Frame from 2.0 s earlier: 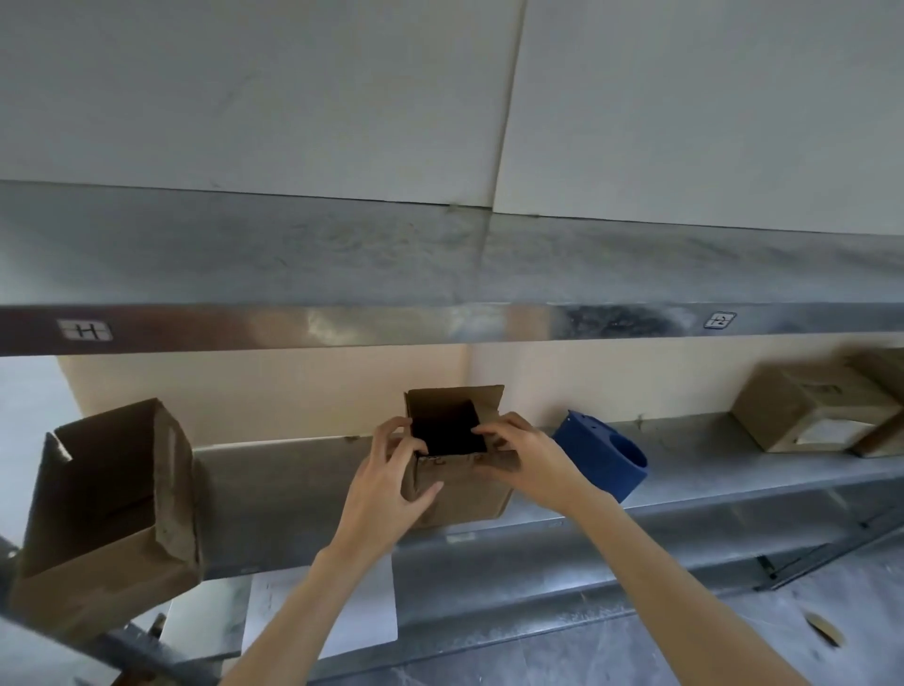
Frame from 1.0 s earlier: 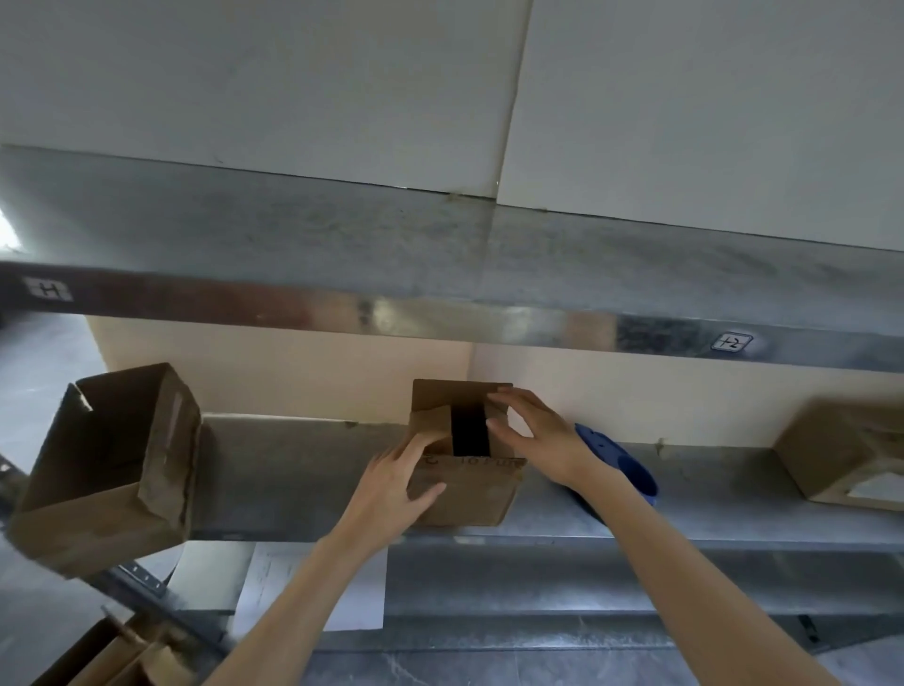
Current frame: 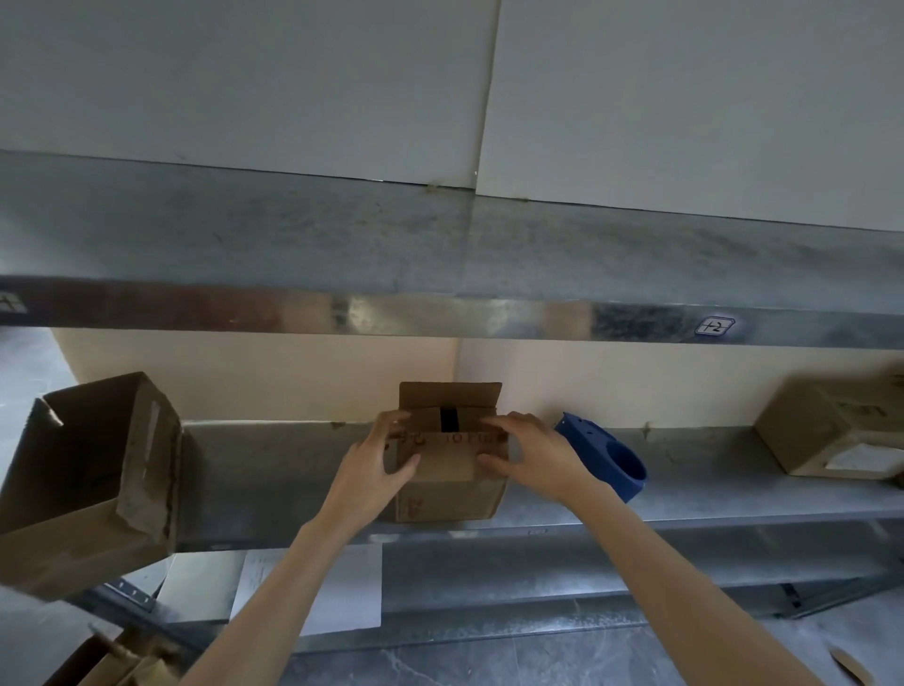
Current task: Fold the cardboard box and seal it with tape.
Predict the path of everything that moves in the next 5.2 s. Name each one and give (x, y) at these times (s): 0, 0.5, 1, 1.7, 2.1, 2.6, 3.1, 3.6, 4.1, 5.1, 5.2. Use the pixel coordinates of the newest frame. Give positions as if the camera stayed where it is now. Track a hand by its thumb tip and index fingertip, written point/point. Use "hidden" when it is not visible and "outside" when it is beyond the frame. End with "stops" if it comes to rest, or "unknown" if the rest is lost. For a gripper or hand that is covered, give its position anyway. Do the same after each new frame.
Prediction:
small cardboard box: (449, 454) (450, 456) (452, 463) (499, 462) (498, 462) (500, 463) (489, 487) (495, 471) stops
blue tape dispenser: (603, 455) (603, 455) (603, 455) (586, 460) (590, 461) (600, 419) (518, 435) (523, 433) (531, 461) (601, 448) (602, 448)
left hand: (423, 458)/(413, 413) (423, 456)/(392, 375) (437, 463)/(431, 435) (488, 466)/(480, 438) (486, 464)/(479, 434) (477, 464)/(472, 430) (477, 466)/(457, 424) (460, 442)/(465, 408) (448, 434)/(474, 411) (385, 421)/(395, 412) (396, 424)/(402, 413)
right hand: (480, 453)/(481, 416) (479, 459)/(507, 364) (483, 457)/(482, 423) (589, 464)/(600, 417) (587, 473)/(583, 418) (597, 414)/(595, 374) (510, 450)/(495, 407) (513, 437)/(496, 396) (523, 472)/(497, 434) (583, 458)/(562, 408) (584, 456)/(564, 409)

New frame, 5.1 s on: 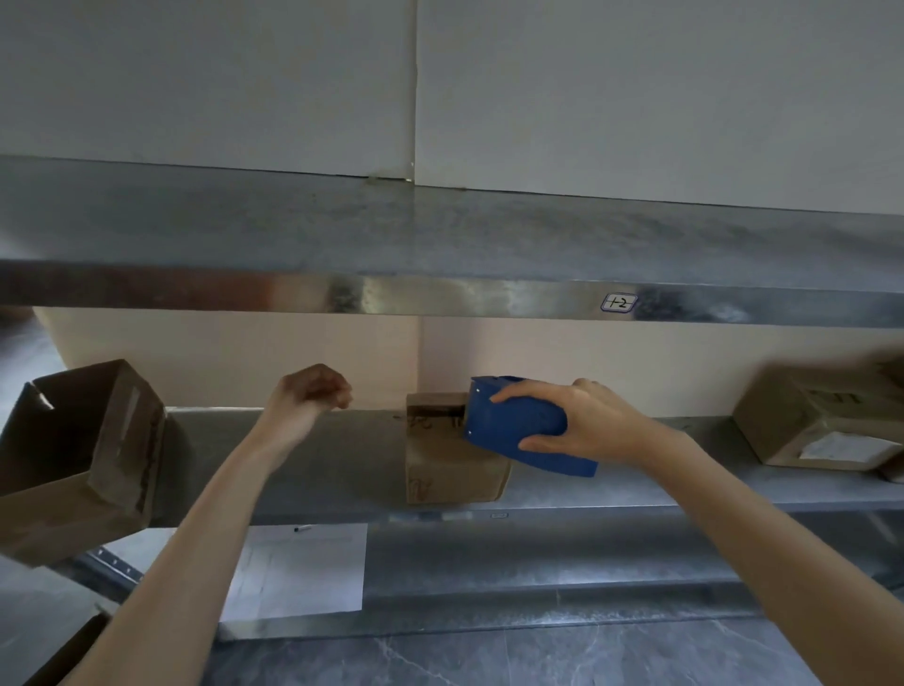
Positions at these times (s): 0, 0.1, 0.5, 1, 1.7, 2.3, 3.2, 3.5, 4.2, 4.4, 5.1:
blue tape dispenser: (528, 426) (532, 426) (550, 423) (547, 417) (549, 404) (551, 406) (560, 408) (569, 406) (630, 406) (610, 413) (566, 430)
left hand: (338, 403)/(344, 394) (348, 406)/(352, 396) (411, 431)/(382, 399) (408, 438)/(380, 416) (387, 423)/(384, 428) (399, 433)/(390, 433) (456, 430)/(450, 400) (458, 431)/(447, 403) (456, 423)/(445, 403) (457, 426)/(444, 403) (459, 431)/(447, 401)
right hand: (517, 436)/(496, 389) (520, 435)/(500, 390) (532, 430)/(518, 386) (529, 432)/(513, 398) (526, 418)/(510, 389) (531, 421)/(513, 392) (536, 420)/(514, 392) (538, 416)/(511, 390) (591, 423)/(564, 396) (571, 430)/(543, 404) (535, 439)/(520, 401)

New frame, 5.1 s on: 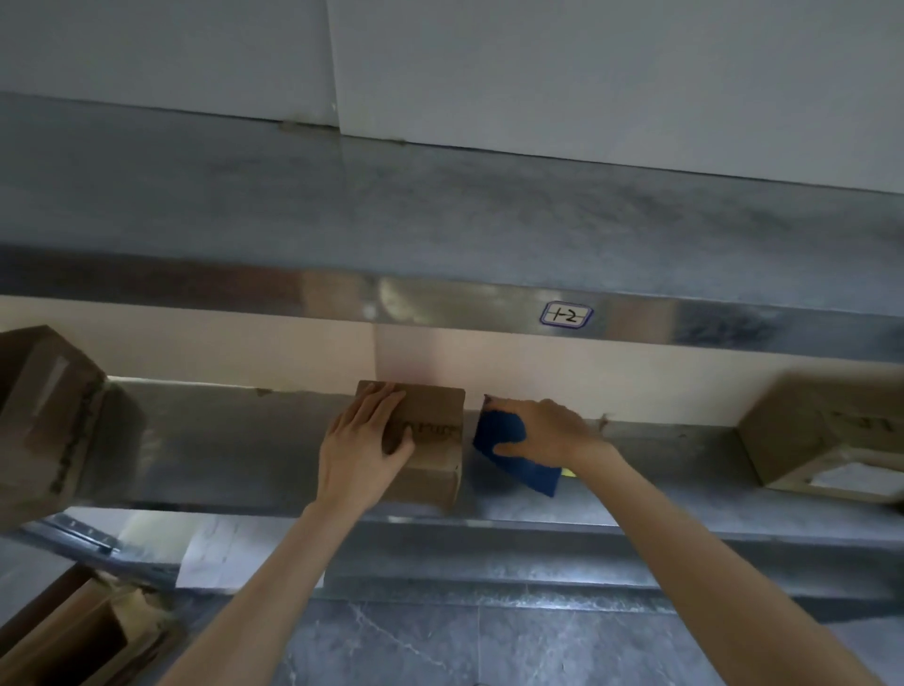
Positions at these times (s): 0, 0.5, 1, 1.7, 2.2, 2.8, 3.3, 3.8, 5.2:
small cardboard box: (411, 446) (401, 443) (396, 443) (380, 434) (375, 432) (376, 428) (370, 427) (371, 430) (374, 450)
blue tape dispenser: (520, 447) (512, 447) (500, 444) stops
left hand: (407, 431)/(397, 396) (403, 431)/(398, 392) (406, 434)/(399, 391) (402, 436)/(390, 388) (398, 449)/(388, 390) (405, 446)/(384, 389) (406, 447)/(371, 385) (404, 447)/(372, 384) (393, 430)/(384, 402)
right hand: (495, 445)/(484, 399) (505, 462)/(509, 403) (474, 399)/(484, 368) (413, 422)/(452, 378) (415, 436)/(414, 398) (412, 438)/(425, 394) (406, 435)/(451, 379) (408, 437)/(445, 388) (439, 448)/(453, 417)

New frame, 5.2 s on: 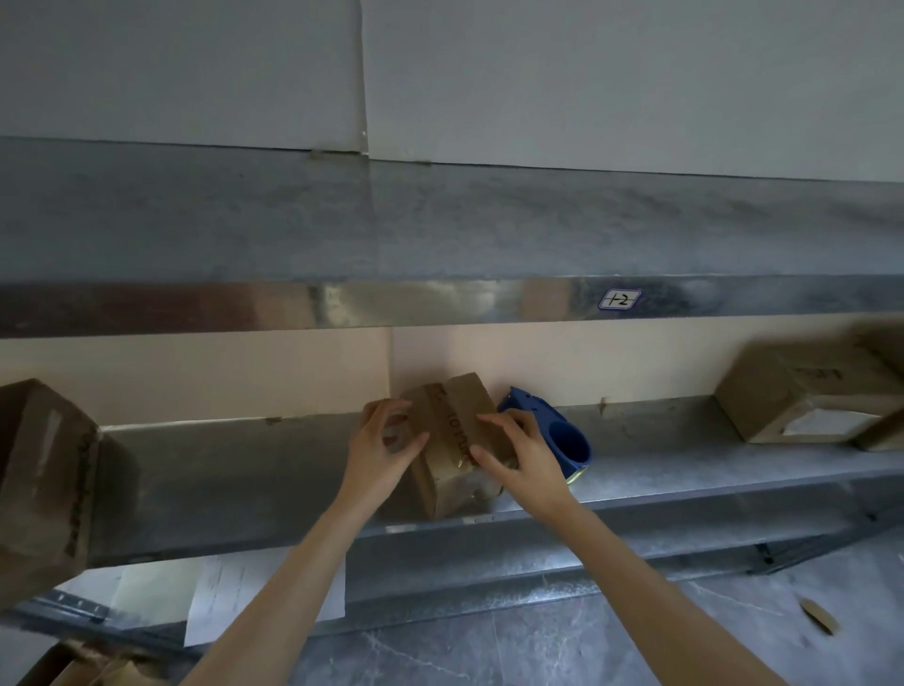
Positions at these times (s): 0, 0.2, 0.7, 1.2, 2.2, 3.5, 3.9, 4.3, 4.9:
small cardboard box: (453, 444) (457, 444) (482, 456) stops
blue tape dispenser: (551, 431) (551, 431) (541, 438) (541, 436) (506, 455) (520, 511) (522, 508) (523, 500) (523, 489)
left hand: (426, 436)/(413, 410) (431, 434)/(416, 407) (415, 441)/(386, 404) (426, 449)/(389, 413) (404, 445)/(390, 395) (435, 499)/(459, 465) (431, 487)/(459, 459) (434, 478)/(451, 453) (438, 459)/(442, 432)
right hand: (475, 445)/(481, 415) (488, 433)/(487, 410) (524, 445)/(527, 399) (533, 444)/(527, 391) (490, 472)/(462, 421) (508, 533)/(477, 487) (511, 529)/(480, 482) (510, 522)/(478, 469) (508, 506)/(469, 459)

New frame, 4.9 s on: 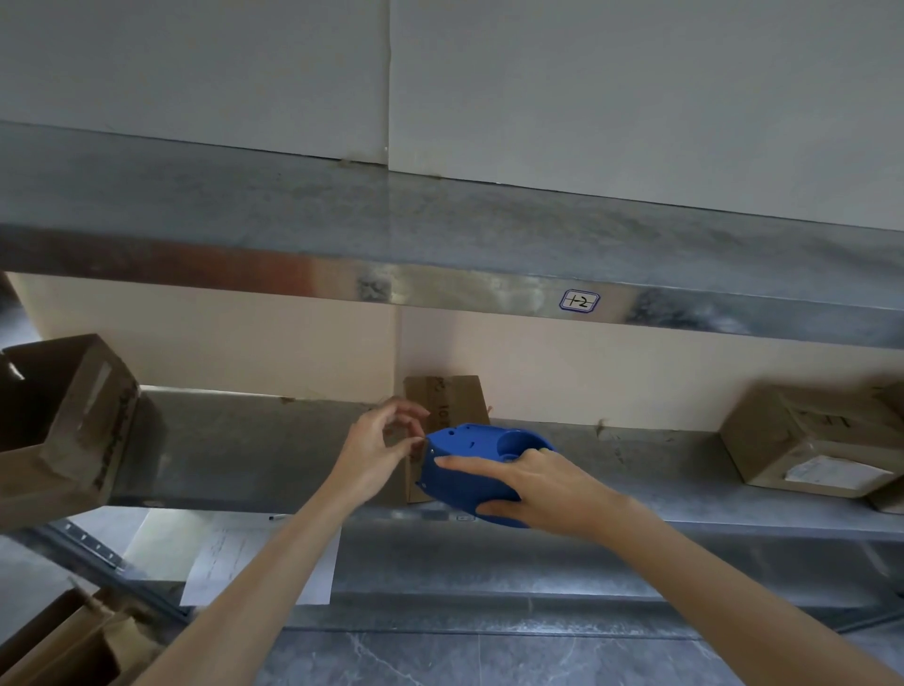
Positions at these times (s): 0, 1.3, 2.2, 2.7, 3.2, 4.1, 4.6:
small cardboard box: (445, 410) (445, 410) (445, 410) (460, 420) (459, 417) (464, 421) (439, 432)
blue tape dispenser: (487, 472) (565, 471) (560, 469) (557, 469) (557, 468) (560, 467) (535, 480)
left hand: (421, 444)/(427, 419) (392, 459)/(396, 439) (400, 458)/(422, 426) (403, 447)/(420, 434) (409, 468)/(420, 431) (448, 475)/(436, 421) (406, 474)/(409, 426)
right hand: (476, 493)/(443, 441) (554, 482)/(523, 433) (550, 480)/(522, 433) (549, 479)/(522, 431) (548, 477)/(522, 430) (547, 476)/(518, 427) (522, 490)/(496, 438)

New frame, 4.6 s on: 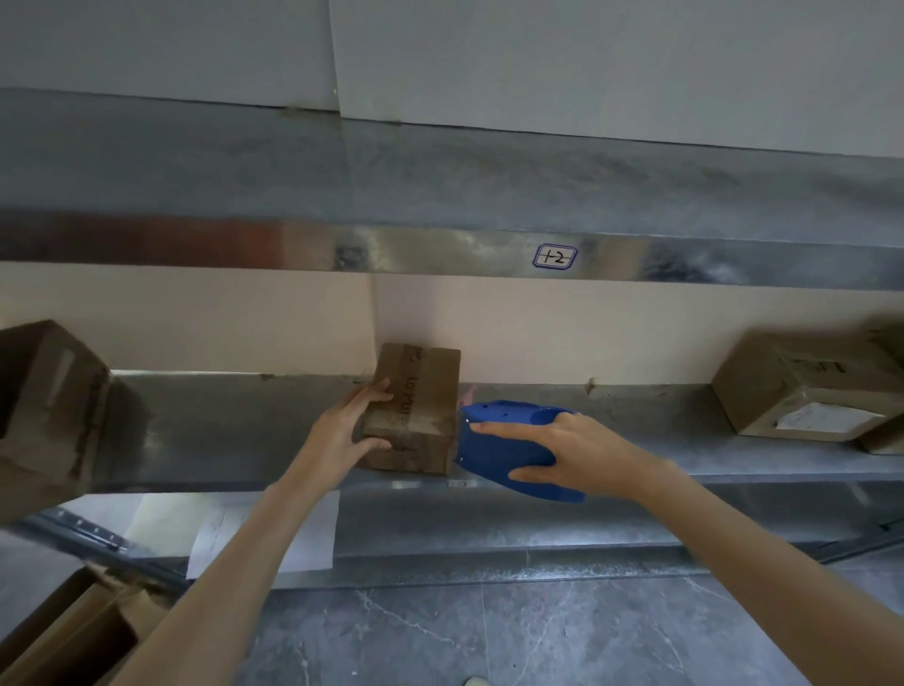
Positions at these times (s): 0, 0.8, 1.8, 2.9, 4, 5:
blue tape dispenser: (520, 448) (537, 450) (566, 477) (526, 417) (509, 410) (527, 404)
left hand: (391, 447)/(391, 399) (396, 448)/(396, 396) (396, 449)/(394, 395) (399, 446)/(392, 396) (413, 441)/(400, 394) (400, 419)/(399, 392)
right hand: (507, 458)/(477, 408) (522, 454)/(501, 403) (554, 487)/(516, 433) (505, 424)/(504, 374) (487, 409)/(493, 362) (431, 416)/(443, 391)

